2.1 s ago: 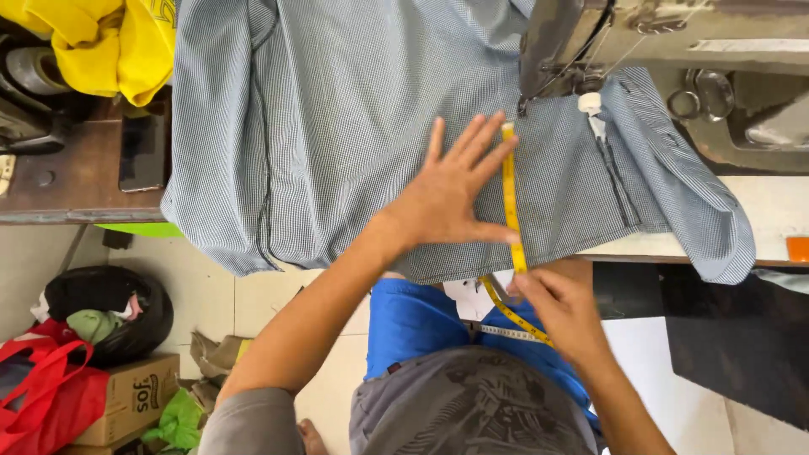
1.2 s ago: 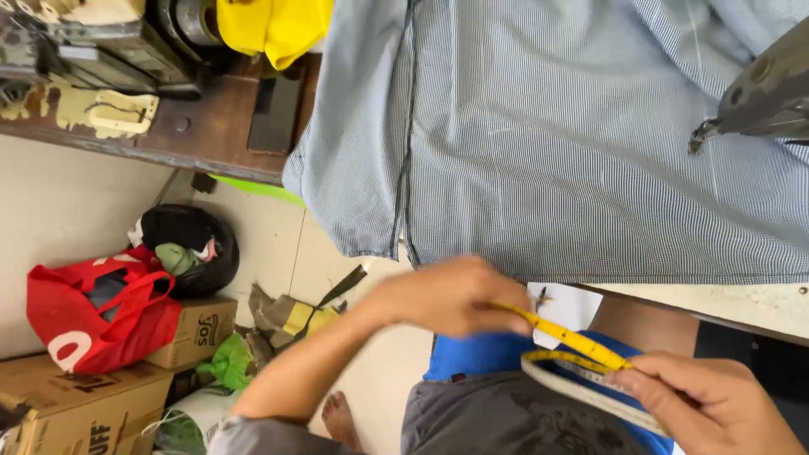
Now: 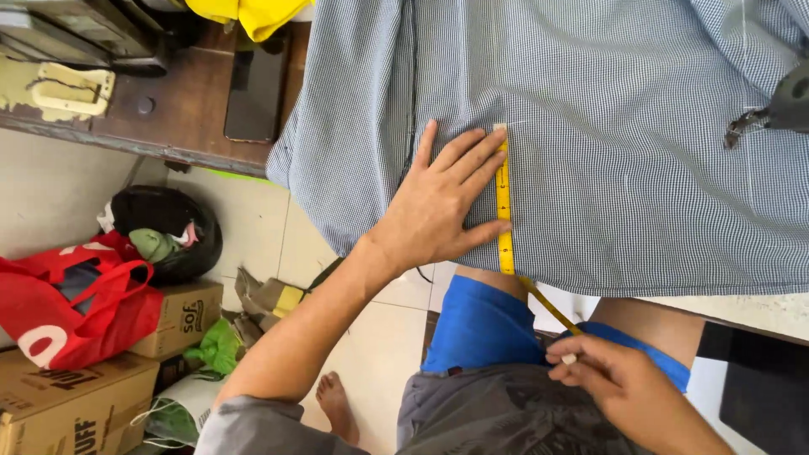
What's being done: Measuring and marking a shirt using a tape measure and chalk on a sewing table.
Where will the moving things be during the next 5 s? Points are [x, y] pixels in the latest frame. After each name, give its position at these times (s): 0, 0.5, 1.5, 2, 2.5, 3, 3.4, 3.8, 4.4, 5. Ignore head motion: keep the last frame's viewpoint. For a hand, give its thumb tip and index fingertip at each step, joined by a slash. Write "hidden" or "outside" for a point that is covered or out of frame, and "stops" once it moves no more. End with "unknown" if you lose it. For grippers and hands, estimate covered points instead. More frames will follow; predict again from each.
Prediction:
blue-gray checked shirt: [575, 120] [575, 120] [576, 99] [574, 105] [567, 123] stops
yellow tape measure: [506, 246] [501, 240] [509, 221] [510, 210] [521, 228] [621, 280] [749, 354] [742, 314] [731, 305] [742, 321]
small white chalk: [569, 359] [528, 217] [790, 291] outside [796, 355] [741, 373] [701, 386] outside [766, 236] [744, 305]
left hand: [511, 228]/[506, 151] [511, 263]/[511, 158] [512, 241]/[517, 148] [510, 244]/[520, 152] [541, 261]/[544, 170] [659, 332]/[655, 244] [770, 379]/[766, 298] [752, 353]/[754, 290] [735, 335]/[746, 278] [749, 344]/[758, 297]
right hand: [563, 365]/[546, 349] [532, 224]/[527, 214] [785, 300]/[780, 290] outside [521, 323]/[514, 290] [583, 323]/[577, 300] [720, 395]/[694, 388] outside [778, 241]/[769, 239] [727, 386]/[719, 387]

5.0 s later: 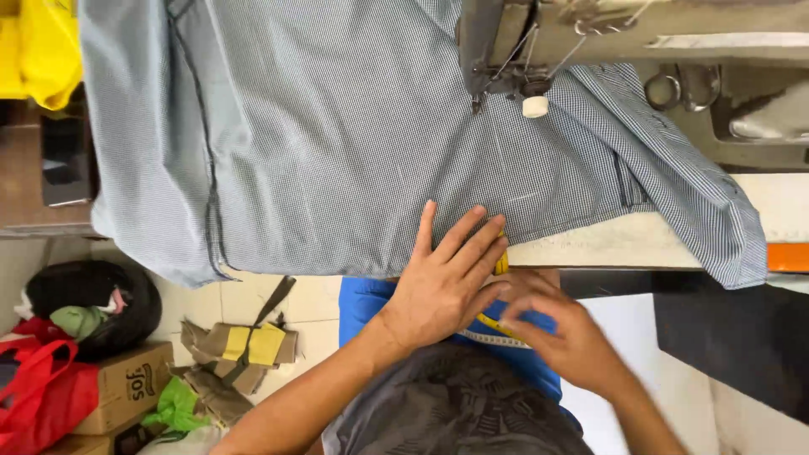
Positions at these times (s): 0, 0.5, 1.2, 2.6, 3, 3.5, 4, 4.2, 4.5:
yellow tape measure: [502, 263] [520, 257] [522, 267] [376, 240] [361, 263] [364, 264] [366, 251] [372, 255] [375, 255]
small white chalk: [509, 247] [517, 295] [521, 296] [284, 303] [295, 309] [297, 305] [271, 215] [259, 218] [267, 217]
left hand: [512, 282]/[507, 239] [513, 276]/[519, 231] [517, 274]/[520, 224] [194, 224]/[196, 196] [275, 247]/[270, 215] [282, 269]/[273, 226] [283, 265]/[271, 228] [285, 266]/[273, 232] [292, 267]/[281, 234]
right hand: [508, 323]/[507, 325] [521, 303]/[520, 294] [524, 303]/[521, 295] [291, 310]/[288, 299] [299, 317]/[297, 310] [299, 311]/[299, 305] [276, 224]/[272, 219] [263, 217]/[258, 217] [274, 214]/[267, 218]

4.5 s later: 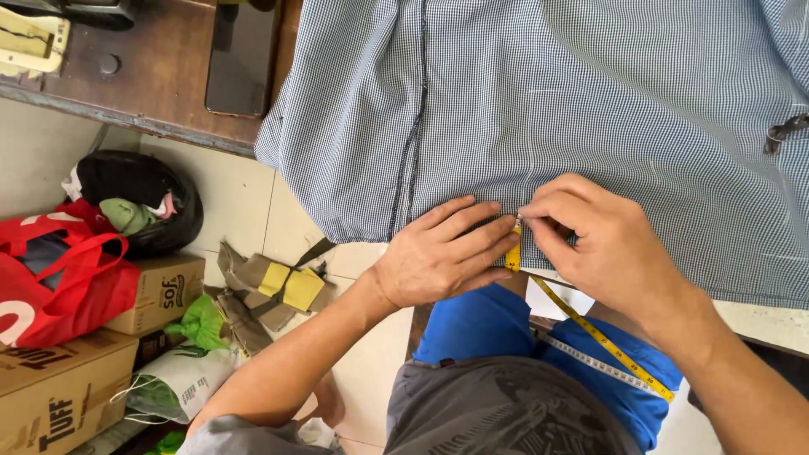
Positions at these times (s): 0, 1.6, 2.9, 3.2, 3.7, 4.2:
blue-gray checked shirt: [588, 120] [609, 131] [599, 125] [572, 112] [583, 160] [583, 160]
yellow tape measure: [513, 258] [632, 352] [632, 352] [632, 352] [632, 352] [535, 301]
small white chalk: [521, 215] [788, 323] hidden outside outside hidden
left hand: [511, 274]/[517, 235] [499, 264]/[456, 170] [559, 60]/outside outside [589, 361]/[568, 358] [503, 308]/[501, 305]
right hand: [532, 215]/[524, 217] [787, 326]/[781, 324] outside outside outside [542, 344]/[546, 320]

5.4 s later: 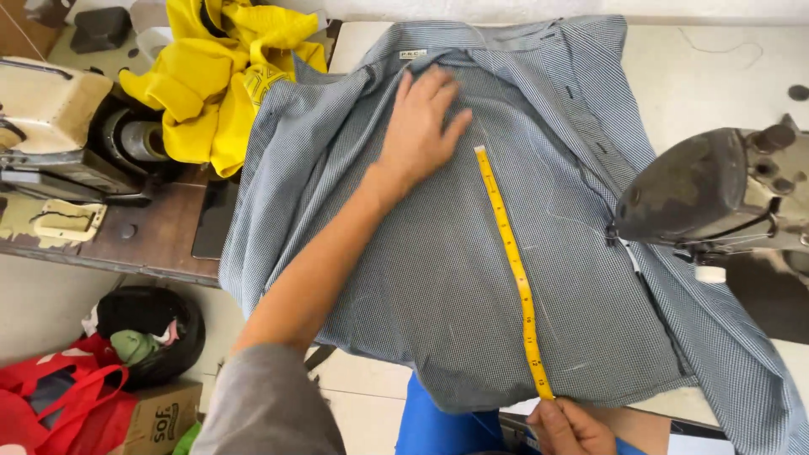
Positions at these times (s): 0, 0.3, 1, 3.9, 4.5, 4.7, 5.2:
blue-gray checked shirt: [461, 221] [467, 242] stops
yellow tape measure: [521, 278] [521, 271] [522, 290] [527, 302] [535, 306] [524, 283] [521, 282]
left hand: [471, 114]/[458, 90] [504, 209]/[496, 160] [506, 173]/[492, 147] [509, 176]/[489, 146] [510, 173]/[492, 145] [498, 175]/[486, 126] [494, 195]/[477, 143]
right hand: [545, 406]/[530, 424] [541, 391]/[519, 405] [556, 410]/[561, 437] [569, 443]/[563, 427] [577, 440]/[575, 429] [600, 436]/[587, 415] [498, 210]/[500, 206]

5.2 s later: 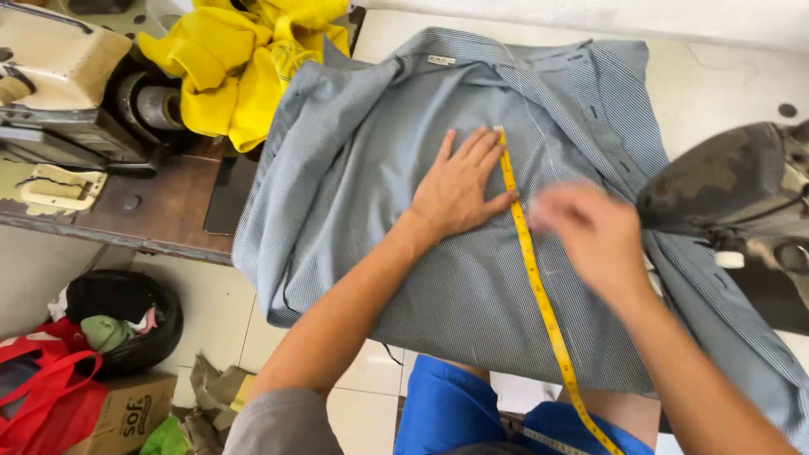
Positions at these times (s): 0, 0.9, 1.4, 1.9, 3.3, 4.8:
blue-gray checked shirt: [474, 240] [474, 240] [478, 238] [494, 219] [497, 219] [511, 211]
yellow tape measure: [536, 284] [534, 293] [539, 299] [591, 264] [504, 298] [452, 311]
left hand: [519, 198]/[503, 146] [514, 198]/[499, 142] [515, 197]/[504, 145] [558, 138]/[540, 98] [438, 160]/[438, 139] [407, 172]/[405, 169]
right hand: [532, 211]/[534, 207] [515, 141]/[513, 141] [681, 321]/[688, 311] [779, 434]/[772, 416] [564, 397]/[581, 414] [499, 434]/outside

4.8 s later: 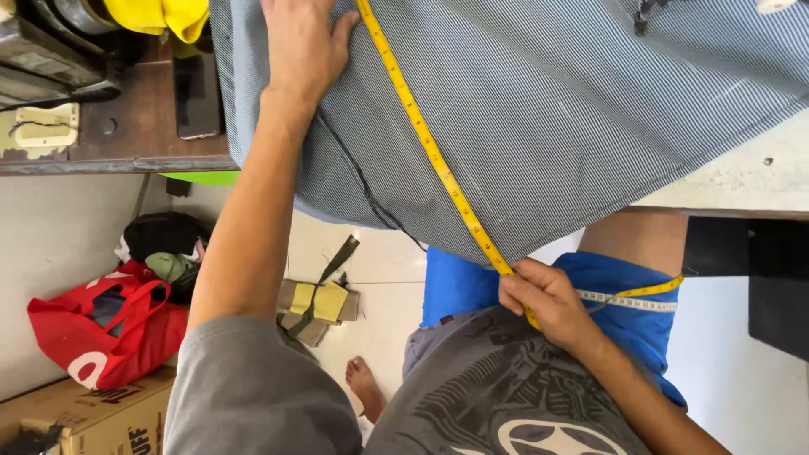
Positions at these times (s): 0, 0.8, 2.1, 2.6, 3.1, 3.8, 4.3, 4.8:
yellow tape measure: [439, 164] [453, 157] [446, 174] [451, 160] [444, 127] [441, 135] [438, 145] [469, 292]
small white chalk: hidden hidden hidden hidden hidden outside outside [696, 141]
left hand: [359, 8]/[357, 6] [388, 56]/[364, 3] unknown
right hand: [505, 279]/[523, 298] [504, 272]/[509, 293] [511, 264]/[486, 288] [500, 273]/[497, 298] [535, 225]/[525, 213] outside outside [706, 139]/[696, 134]

